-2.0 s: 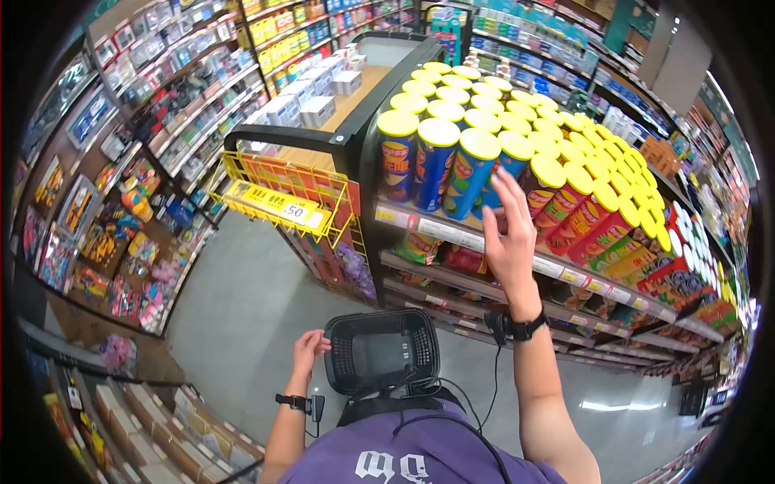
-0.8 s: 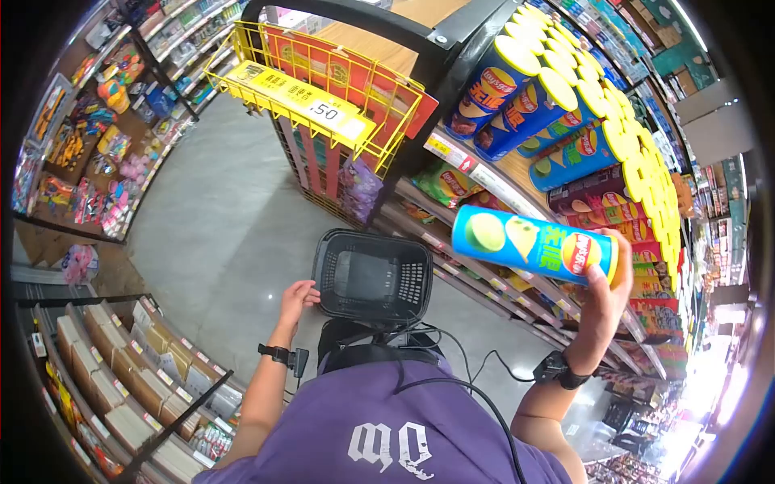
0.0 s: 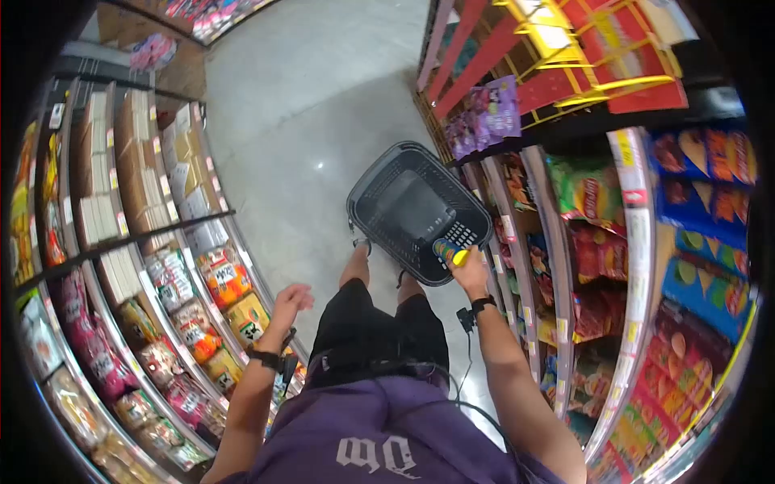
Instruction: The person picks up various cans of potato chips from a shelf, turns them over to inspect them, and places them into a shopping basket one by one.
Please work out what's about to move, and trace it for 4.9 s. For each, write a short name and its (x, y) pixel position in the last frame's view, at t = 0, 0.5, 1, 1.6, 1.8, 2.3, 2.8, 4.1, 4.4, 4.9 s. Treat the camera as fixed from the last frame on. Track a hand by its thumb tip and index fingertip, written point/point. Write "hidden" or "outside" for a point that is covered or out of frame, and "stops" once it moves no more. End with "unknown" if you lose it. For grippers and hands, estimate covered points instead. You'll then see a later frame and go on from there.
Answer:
light blue Lay's chip can: (449, 253) (435, 242) (429, 237) stops
dark blue Lay's chip can: (705, 203) (705, 203) (705, 203) (705, 203) (705, 203) (705, 203) (708, 231) (473, 243) (458, 234) (442, 233)
left hand: (302, 290)/(309, 288) (288, 346)/(292, 346) (303, 346)/(304, 347) (296, 328)/(300, 325) (294, 288)/(300, 287) (305, 240)/(313, 237) (320, 247)/(328, 246) (313, 295)/(318, 295) (305, 337)/(309, 337) (306, 359)/(309, 359)
right hand: (451, 260)/(469, 248) (433, 250)/(446, 243) (425, 246)/(438, 236) (439, 255)/(445, 251) (458, 258)/(461, 253) unknown

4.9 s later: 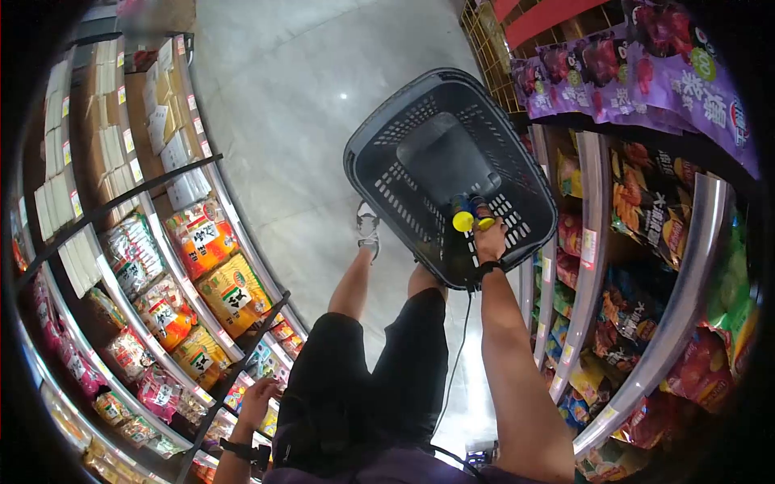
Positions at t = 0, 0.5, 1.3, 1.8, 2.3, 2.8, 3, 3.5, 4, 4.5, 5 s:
dark blue Lay's chip can: (481, 212) (439, 175) stops
light blue Lay's chip can: hidden hidden hidden hidden hidden (525, 242) (513, 206) (492, 202) (476, 171) stops
left hand: (273, 385)/(278, 383) (279, 381)/(283, 378) (281, 291)/(293, 283) (266, 301)/(280, 296) (274, 300)/(287, 294) (276, 339)/(284, 337) (274, 355)/(280, 352) (305, 356)/(310, 355) (300, 350)/(305, 351) (285, 346)/(293, 346) (235, 264)/(253, 256)
right hand: (475, 225)/(495, 221) (485, 241)/(498, 235) unknown

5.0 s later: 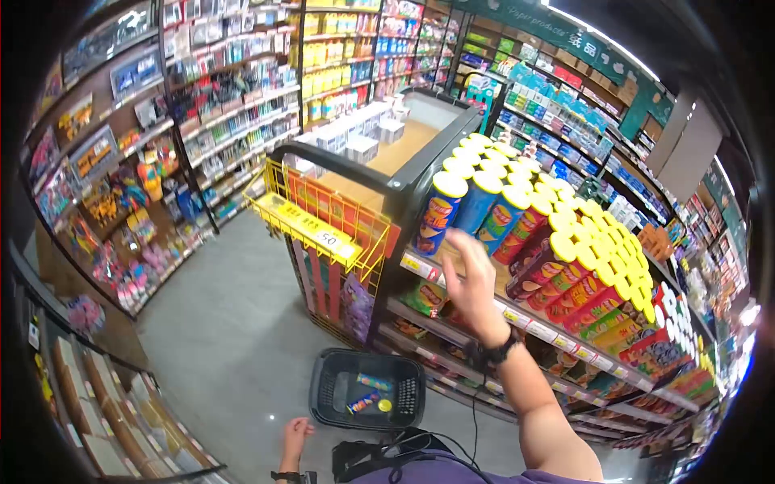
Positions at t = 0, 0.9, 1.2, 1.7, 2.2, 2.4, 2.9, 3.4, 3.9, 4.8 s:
dark blue Lay's chip can: (438, 214) (397, 375) (386, 395) (375, 412) (365, 418) (366, 414) (356, 409) stops
light blue Lay's chip can: (501, 218) (501, 218) (501, 218) (501, 218) (501, 218) (501, 218) (501, 218) (501, 218) (492, 244) (406, 394)
left hand: (304, 420)/(307, 419) (318, 473)/(322, 474) outside outside outside outside (312, 481)/(317, 483) (299, 443)/(303, 442) (314, 468)/(317, 470) outside
right hand: (447, 257)/(452, 235) (400, 374)/(402, 344) (385, 393)/(397, 384) (365, 408)/(381, 403) (361, 412)/(370, 410) (365, 411)/(371, 409) (381, 380)/(382, 379) (490, 209)/(498, 192) (492, 249)/(507, 221) (403, 389)/(409, 378)

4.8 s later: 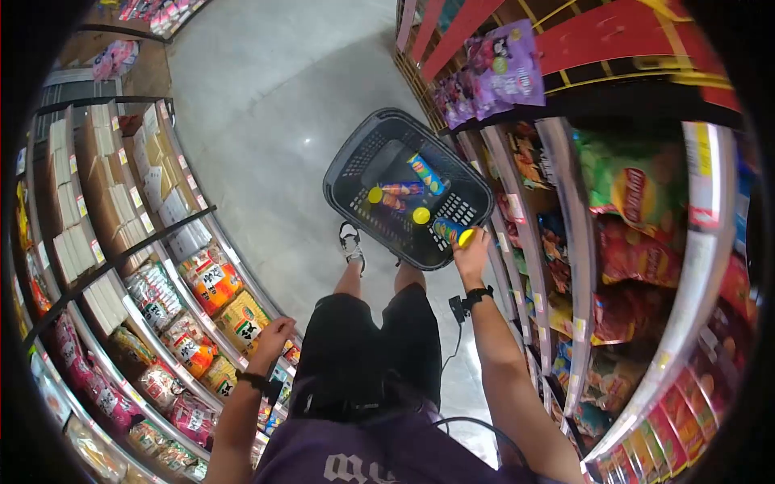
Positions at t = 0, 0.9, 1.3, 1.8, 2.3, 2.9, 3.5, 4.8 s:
light blue Lay's chip can: (453, 232) (436, 215) (422, 199) stops
dark red Lay's chip can: (721, 353) (721, 353) (721, 353) (721, 353) (721, 353) (716, 358) (658, 417) (411, 218)
left hand: (292, 323)/(294, 323) (309, 338)/(313, 338) (303, 327)/(305, 328) (286, 245)/(288, 246) (293, 270)/(298, 272) (287, 281)/(292, 282) (283, 265)/(287, 267) (285, 326)/(289, 324)
right hand: (456, 236)/(474, 228) (431, 215)/(444, 208) (440, 239)/(438, 238) (608, 362)/(618, 327) unknown

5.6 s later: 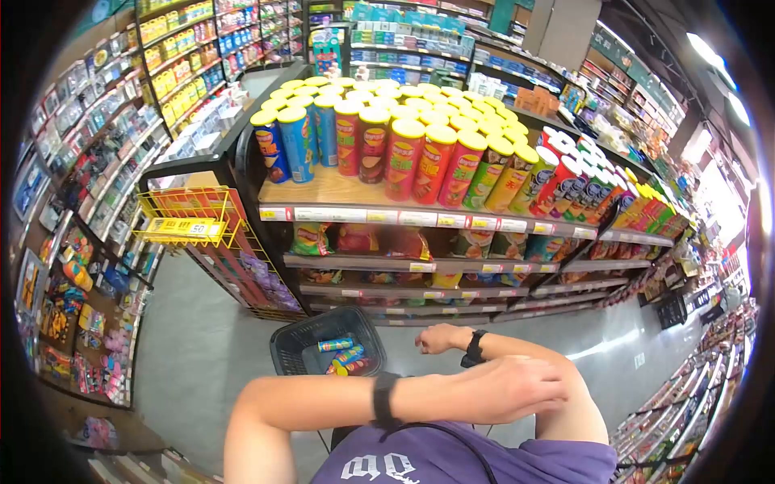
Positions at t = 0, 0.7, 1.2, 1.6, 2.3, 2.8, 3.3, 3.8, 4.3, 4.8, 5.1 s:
pink Lay's chip can: (403, 159) (403, 159) (403, 159) (397, 165) (336, 297) (360, 353) (343, 343) stops
red Lay's chip can: (434, 165) (434, 165) (434, 165) (434, 165) (434, 165) (434, 165) (434, 165) (434, 165) (397, 214) (361, 265) (340, 293)

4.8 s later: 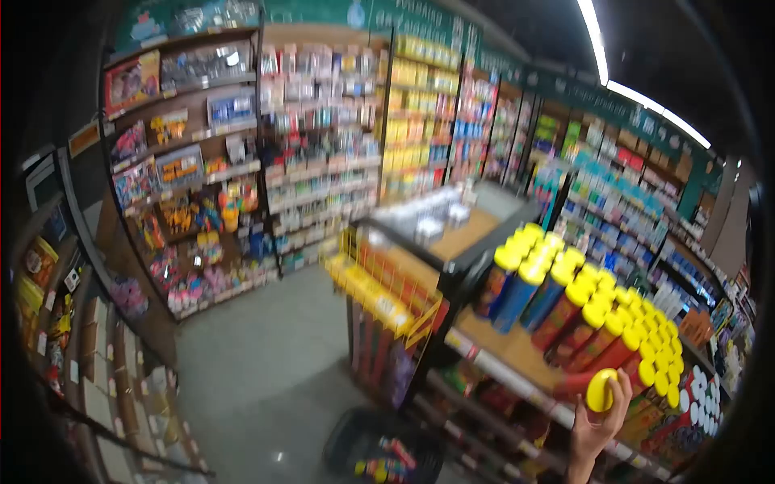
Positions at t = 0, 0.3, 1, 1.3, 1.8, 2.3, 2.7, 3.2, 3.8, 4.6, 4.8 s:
red Lay's chip can: (497, 432) (465, 441) (410, 466) (398, 470) stops
pink Lay's chip can: (637, 378) (637, 378) (637, 378) (637, 378) (637, 378) (637, 378) (620, 390) (580, 422) (414, 452) (396, 449) (396, 449)

